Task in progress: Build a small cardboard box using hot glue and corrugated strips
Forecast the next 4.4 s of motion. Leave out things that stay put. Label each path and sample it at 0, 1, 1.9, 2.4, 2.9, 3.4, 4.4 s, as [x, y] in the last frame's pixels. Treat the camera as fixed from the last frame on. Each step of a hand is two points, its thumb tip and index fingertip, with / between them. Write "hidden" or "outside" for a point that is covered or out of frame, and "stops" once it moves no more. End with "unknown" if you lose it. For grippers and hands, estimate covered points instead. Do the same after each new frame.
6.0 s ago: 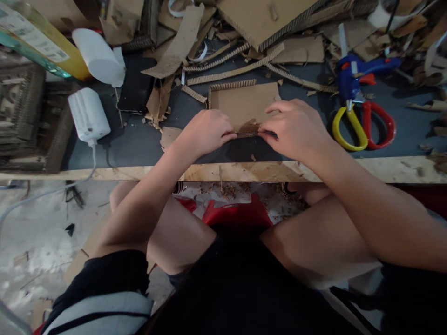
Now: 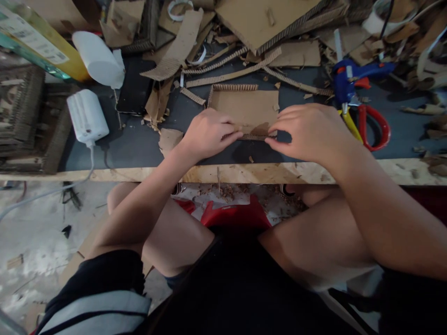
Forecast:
shallow cardboard box with corrugated walls: [244, 111] [241, 136] [251, 56] [249, 64] [251, 64] [250, 99] [249, 98]
left hand: [239, 132]/[234, 137] [208, 102]/[198, 113] [223, 90]/[201, 57] [214, 94]/[211, 72] [225, 95]/[214, 80] [218, 93]/[214, 99] [211, 84]/[209, 93]
right hand: [269, 134]/[265, 137] [264, 123]/[268, 118] [281, 88]/[295, 80] [276, 97]/[282, 75] [277, 91]/[284, 82] [276, 96]/[275, 101] [272, 101]/[272, 97]

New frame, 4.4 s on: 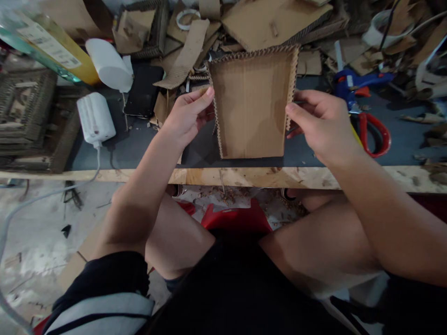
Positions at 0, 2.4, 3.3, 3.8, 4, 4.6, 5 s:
shallow cardboard box with corrugated walls: [253, 103] [266, 118] [267, 119] [267, 116] [266, 116] [263, 131] [262, 130]
left hand: [217, 89]/[214, 98] [213, 91]/[219, 86] [221, 96]/[221, 86] [219, 96]/[221, 90] [221, 89]/[221, 82] [223, 133]/[224, 136] [221, 134]/[220, 135]
right hand: [275, 107]/[275, 103] [292, 96]/[284, 108] [295, 93]/[291, 110] [296, 93]/[289, 106] [295, 90]/[290, 107] [287, 92]/[283, 79] unknown

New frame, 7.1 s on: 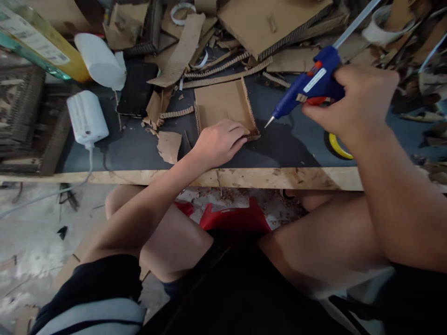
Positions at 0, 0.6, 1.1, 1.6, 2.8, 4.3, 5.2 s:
blue hot glue gun: [316, 84] [305, 87] [306, 90] [296, 97] [293, 105] [341, 68] [326, 73]
right hand: [305, 100]/[316, 97] [294, 104]/[311, 100] [295, 105]/[303, 100] [285, 109]/[295, 100] [278, 107]/[289, 105] [321, 95]/[352, 70] [260, 131]/[256, 144]

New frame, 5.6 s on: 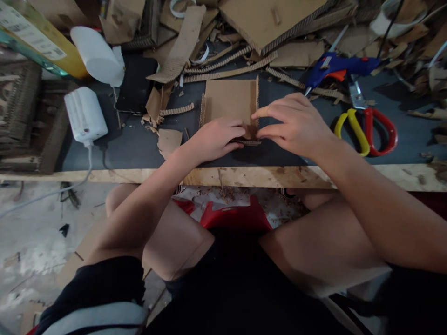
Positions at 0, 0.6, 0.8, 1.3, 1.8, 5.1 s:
shallow cardboard box with corrugated walls: [230, 111] [230, 110] [230, 110] [230, 110] [229, 111] [185, 25]
scissors with yellow and red handles: [362, 119] [362, 119] [362, 119] [362, 119] [362, 119] [296, 130]
left hand: [239, 144]/[247, 139] [241, 143]/[247, 141] [240, 143]/[247, 142] [240, 143]/[247, 140] [240, 143]/[246, 140] [181, 72]/[141, 50]
right hand: [261, 127]/[258, 142] [258, 127]/[258, 144] [259, 127]/[258, 144] [268, 125]/[258, 139] [267, 125]/[252, 132] [309, 127]/[274, 145]

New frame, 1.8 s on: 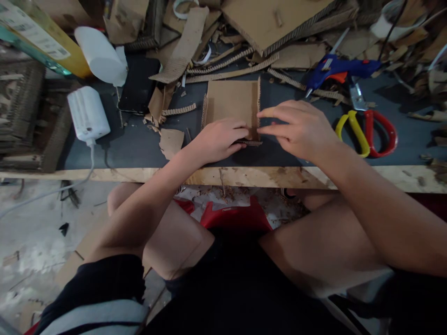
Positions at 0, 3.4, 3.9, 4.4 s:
shallow cardboard box with corrugated walls: [231, 112] [189, 27] [178, 31] [187, 35]
scissors with yellow and red handles: [363, 120] [297, 131] [295, 130] [292, 128]
left hand: [242, 143]/[247, 141] [184, 72]/[145, 50] [167, 79]/[155, 58] [188, 59]/[167, 49]
right hand: [268, 125]/[254, 133] [311, 128]/[275, 146] unknown

